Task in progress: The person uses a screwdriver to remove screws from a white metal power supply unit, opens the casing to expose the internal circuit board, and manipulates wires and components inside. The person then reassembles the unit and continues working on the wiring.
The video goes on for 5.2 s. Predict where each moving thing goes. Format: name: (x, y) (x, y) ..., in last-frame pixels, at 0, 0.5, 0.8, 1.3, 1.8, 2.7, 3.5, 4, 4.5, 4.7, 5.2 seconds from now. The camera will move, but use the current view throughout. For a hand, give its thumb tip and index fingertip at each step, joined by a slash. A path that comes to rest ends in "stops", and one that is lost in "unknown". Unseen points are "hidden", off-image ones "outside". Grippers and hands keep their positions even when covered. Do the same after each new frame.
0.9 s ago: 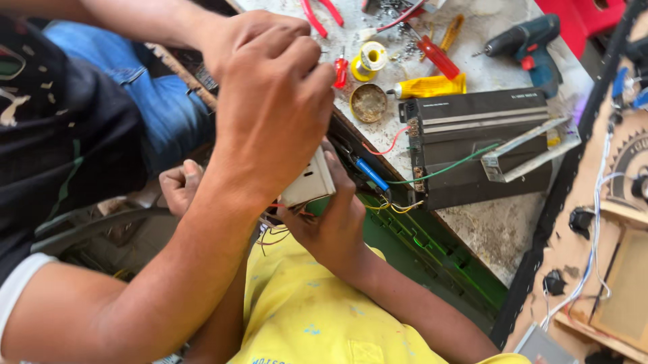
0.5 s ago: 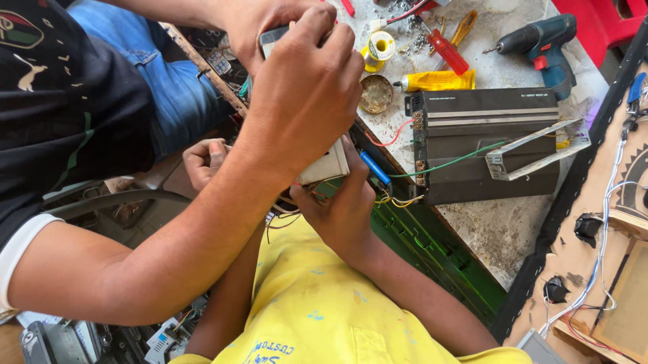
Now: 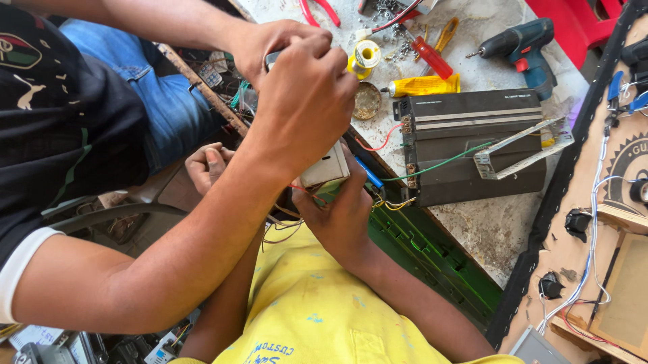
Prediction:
white metal power supply unit: (324, 165) (330, 145) (325, 198) (293, 224) (277, 231) (370, 332) outside outside outside outside outside
stubby red screwdriver: (328, 61) (328, 61) (328, 61) (328, 61) (339, 68) (506, 353) outside outside outside outside outside
left hand: (288, 110)/(316, 84) (319, 108)/(330, 54) (303, 157)/(305, 122) (288, 164)/(289, 162) (305, 190)/(305, 180) (460, 317)/(449, 313) outside/(533, 348) outside/(460, 359) outside outside/(451, 358) outside/(487, 331)
right hand: (295, 188)/(344, 147) (318, 204)/(364, 170) (322, 248)/(358, 195) (354, 193)/(357, 171) (361, 72)/(348, 60) (507, 306)/(547, 302) outside (449, 363)/outside outside outside outside

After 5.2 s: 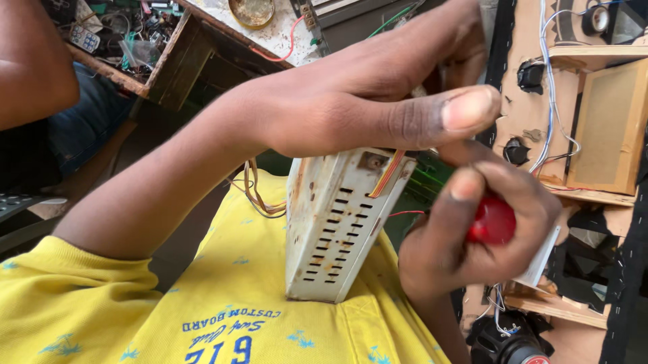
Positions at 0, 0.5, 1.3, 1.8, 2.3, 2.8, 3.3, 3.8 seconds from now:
white metal power supply unit: (342, 217) (354, 226) (362, 190) (365, 184) (324, 191) (316, 193) (313, 196) (309, 192)
stubby red screwdriver: hidden hidden hidden hidden hidden (400, 186) hidden (380, 213)
left hand: (452, 114)/(431, 118) (422, 147)/(412, 134) (401, 191)/(421, 113) (402, 191)/(425, 123) (388, 185)/(418, 138) (364, 212)/(418, 130) (357, 226)/(395, 148) (349, 231)/(389, 143)
right hand: (484, 175)/(495, 170) (478, 163)/(486, 162) (452, 162)/(468, 159) (467, 172)/(478, 167) (428, 196)/(442, 192) (407, 202)/(425, 198) (405, 185)/(437, 180) (406, 197)/(428, 197)

